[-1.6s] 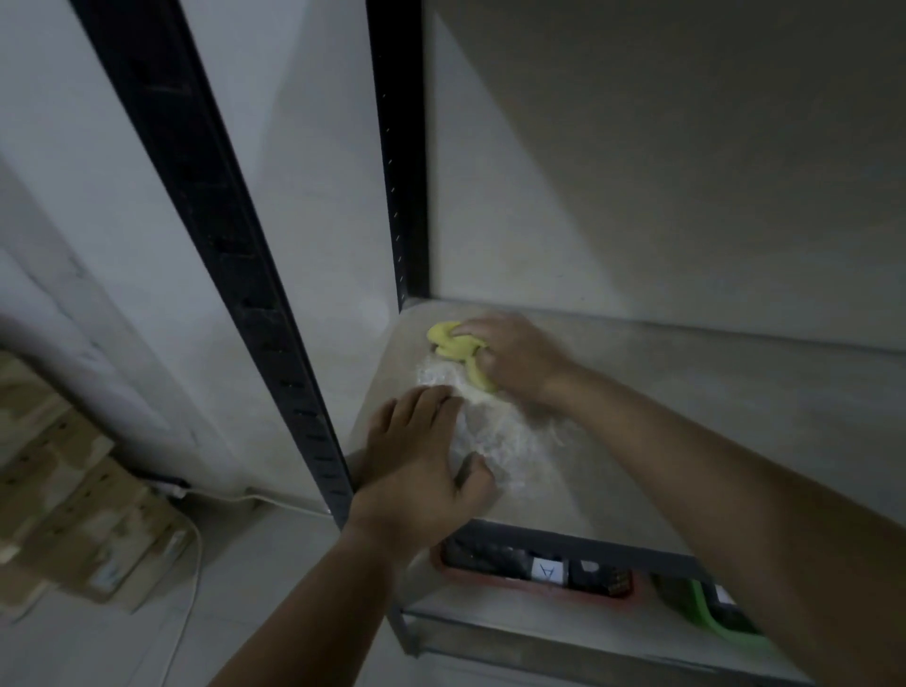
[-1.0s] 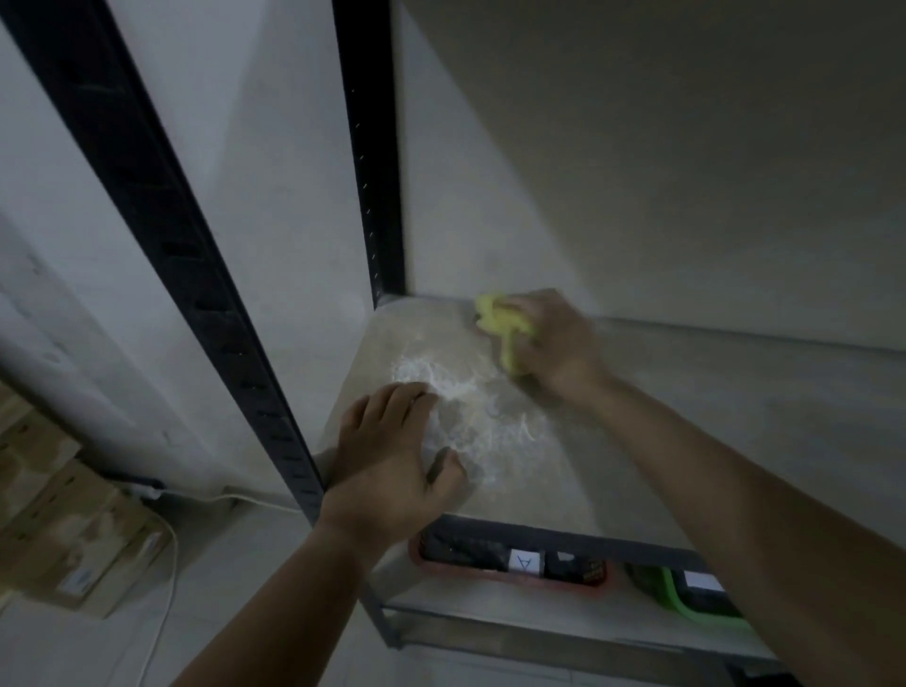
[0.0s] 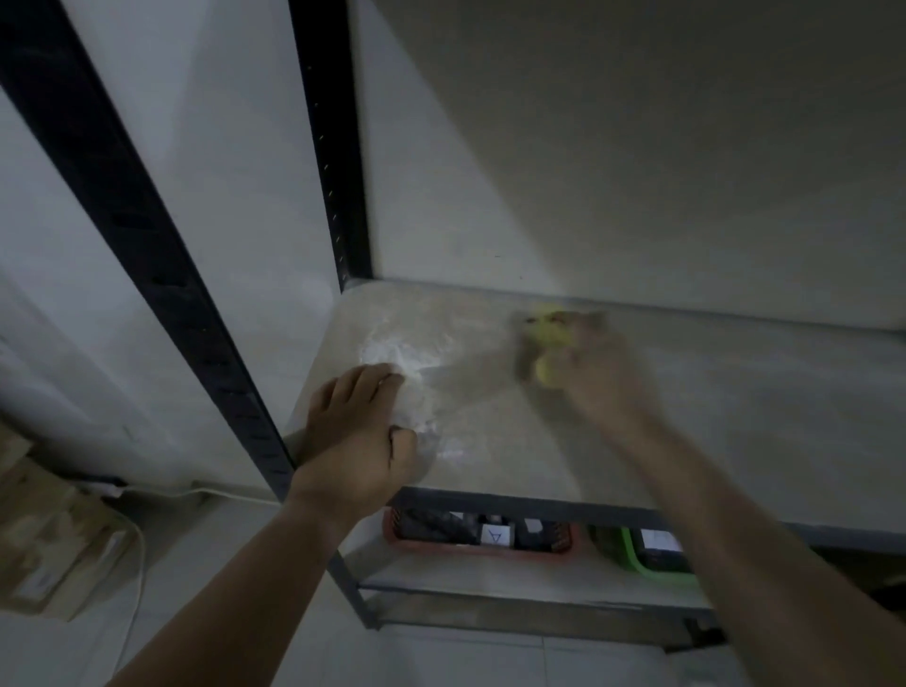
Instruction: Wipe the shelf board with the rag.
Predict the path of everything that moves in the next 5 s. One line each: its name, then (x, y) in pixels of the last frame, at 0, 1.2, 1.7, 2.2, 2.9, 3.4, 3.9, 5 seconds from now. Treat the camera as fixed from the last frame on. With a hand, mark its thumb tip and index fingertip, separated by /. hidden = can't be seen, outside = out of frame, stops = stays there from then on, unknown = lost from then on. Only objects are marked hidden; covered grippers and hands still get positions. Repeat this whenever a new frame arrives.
yellow rag with black edging: (551, 341) (504, 318) (708, 341) (534, 328) (436, 342) (653, 378) (445, 370) (667, 356)
left hand: (402, 423)/(398, 389) (401, 425)/(397, 387) (403, 427)/(398, 389) (402, 429)/(401, 391) (410, 422)/(396, 371) (268, 372)/(222, 322) (247, 301)/(211, 302) (238, 291)/(197, 302)
right hand: (556, 353)/(553, 324) (514, 335)/(508, 323) (707, 355)/(713, 336) (551, 343)/(536, 314) (452, 352)/(437, 329) (655, 394)/(663, 376) (462, 376)/(449, 348) (645, 359)/(654, 341)

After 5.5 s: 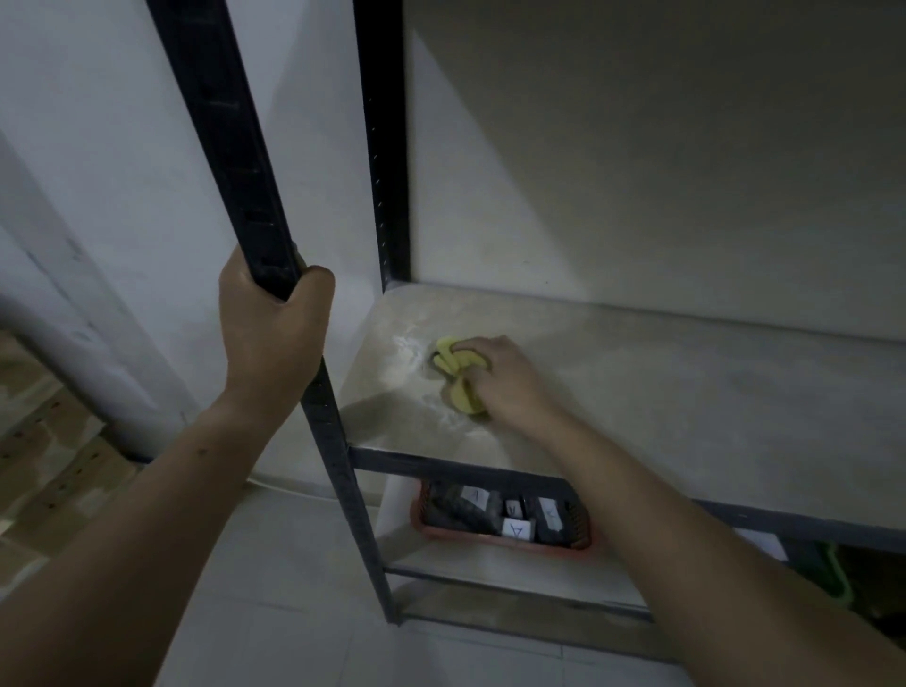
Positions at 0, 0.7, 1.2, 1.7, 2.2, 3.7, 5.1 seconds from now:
yellow rag with black edging: (459, 371) (493, 410) (527, 327) (431, 368) (676, 354) (356, 387) (405, 320)
right hand: (473, 366)/(455, 349) (485, 425)/(486, 380) (525, 333)/(532, 308) (430, 367)/(448, 357) (672, 350)/(689, 341) (349, 347)/(354, 336) (432, 330)/(409, 306)

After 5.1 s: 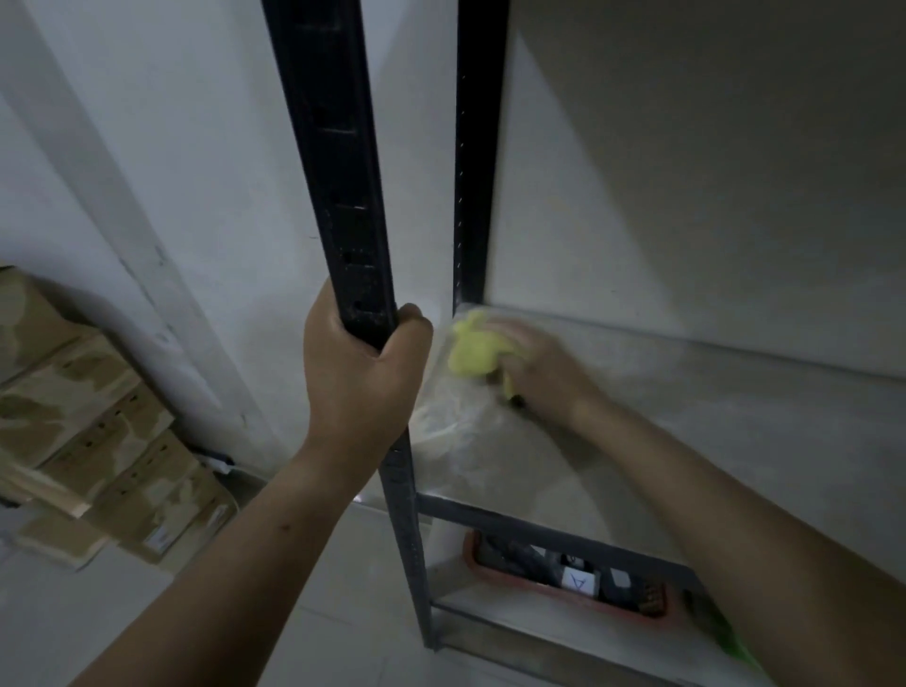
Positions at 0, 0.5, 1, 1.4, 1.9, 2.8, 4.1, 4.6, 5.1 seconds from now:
yellow rag with black edging: (480, 351) (586, 340) (625, 365) (424, 404) (498, 465) (471, 427) (529, 336) (589, 330) (452, 337)
left hand: (410, 315)/(381, 324) (407, 318)/(411, 255) (410, 316)/(413, 275) (410, 317)/(410, 272) (415, 316)/(416, 271) (415, 313)/(412, 279) (409, 320)/(414, 270) (411, 318)/(413, 267) (412, 317)/(412, 261)
right hand: (509, 365)/(484, 336) (591, 361)/(589, 339) (644, 384)/(631, 349) (439, 428)/(409, 405) (531, 492)/(489, 456) (468, 459)/(480, 427) (542, 339)/(515, 329) (587, 342)/(615, 328) (462, 336)/(451, 324)

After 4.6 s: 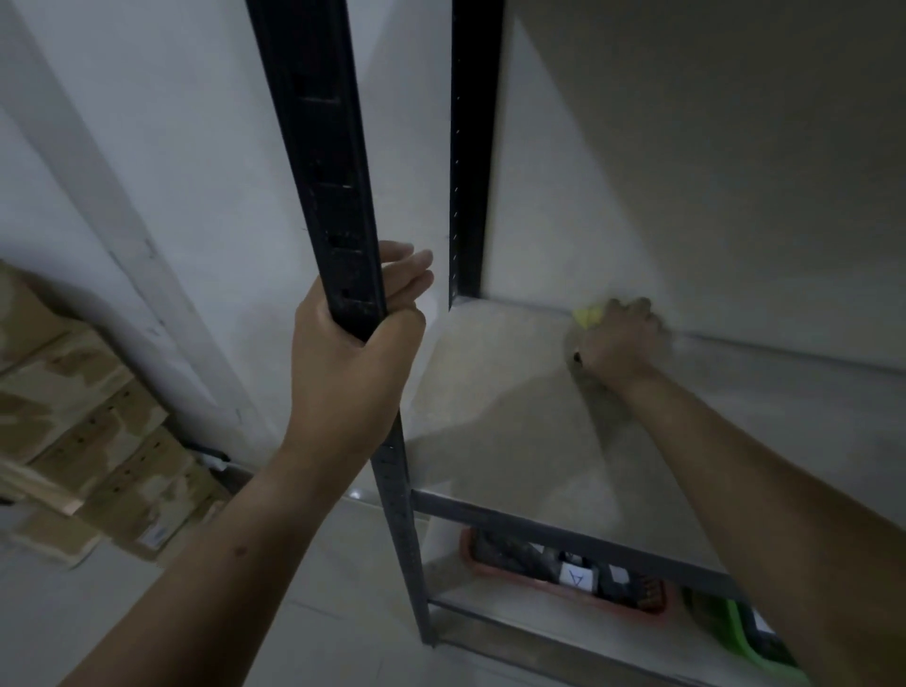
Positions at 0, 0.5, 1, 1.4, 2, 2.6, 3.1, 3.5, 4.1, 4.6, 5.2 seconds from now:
yellow rag with black edging: (587, 323) (448, 330) (450, 353) (769, 370) (488, 400) (434, 483) (664, 439) (454, 456) (589, 380) (647, 342) (705, 320)
right hand: (586, 335)/(615, 321) (458, 329)/(447, 317) (457, 365)/(441, 344) (758, 356)/(764, 353) (501, 398)/(488, 373) (437, 497)/(413, 460) (679, 454)/(679, 413) (475, 457)/(454, 417) (604, 399)/(591, 358) (637, 349)/(642, 346) (702, 360)/(703, 323)

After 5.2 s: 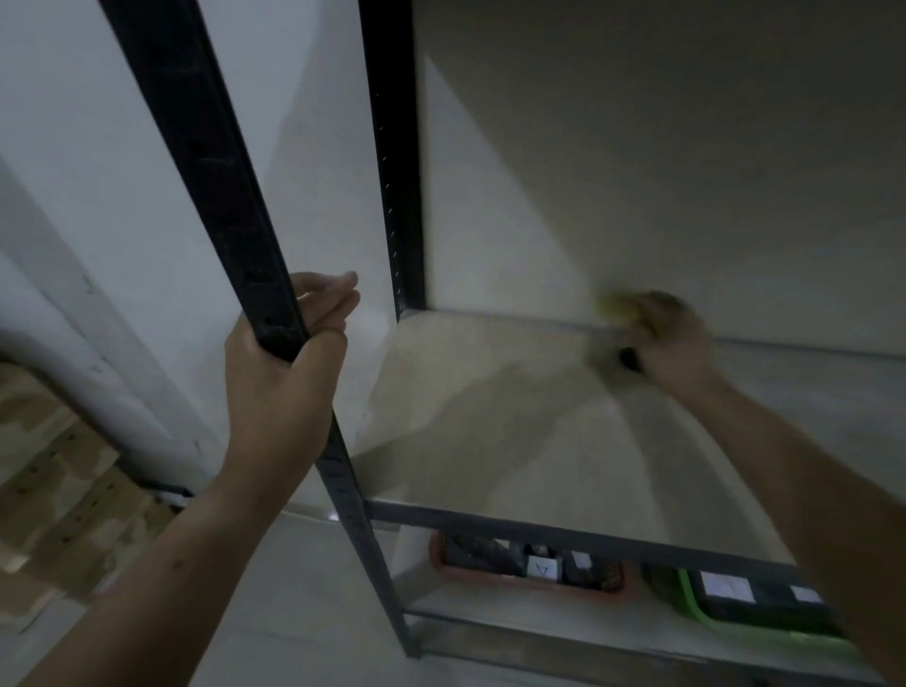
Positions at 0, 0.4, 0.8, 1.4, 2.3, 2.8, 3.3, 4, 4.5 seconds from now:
yellow rag with black edging: (624, 316) (568, 386) (448, 418) (431, 372) (430, 441) (669, 440) (436, 454) (577, 342) (665, 351)
right hand: (624, 352)/(624, 319) (591, 413)/(573, 376) (478, 430)/(442, 401) (444, 377)/(435, 355) (444, 464)/(437, 430) (677, 444)/(673, 414) (457, 464)/(430, 430) (577, 382)/(572, 356) (676, 355)/(672, 337)

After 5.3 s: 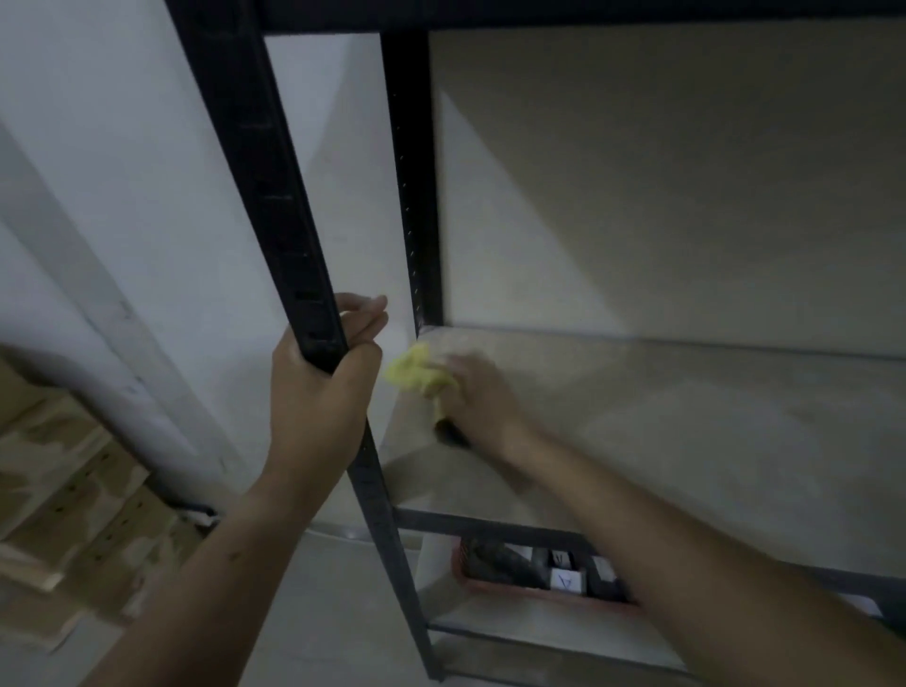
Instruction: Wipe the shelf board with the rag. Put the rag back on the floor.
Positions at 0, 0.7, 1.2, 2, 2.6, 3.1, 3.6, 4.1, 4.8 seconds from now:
yellow rag with black edging: (423, 378) (414, 363) (413, 453) outside outside outside outside outside outside
left hand: (367, 344)/(370, 311) (371, 342)/(369, 304) (368, 345)/(368, 311) outside outside outside outside outside outside
right hand: (448, 391)/(431, 376) (427, 367)/(413, 356) (430, 486)/(406, 454) outside outside outside outside outside outside

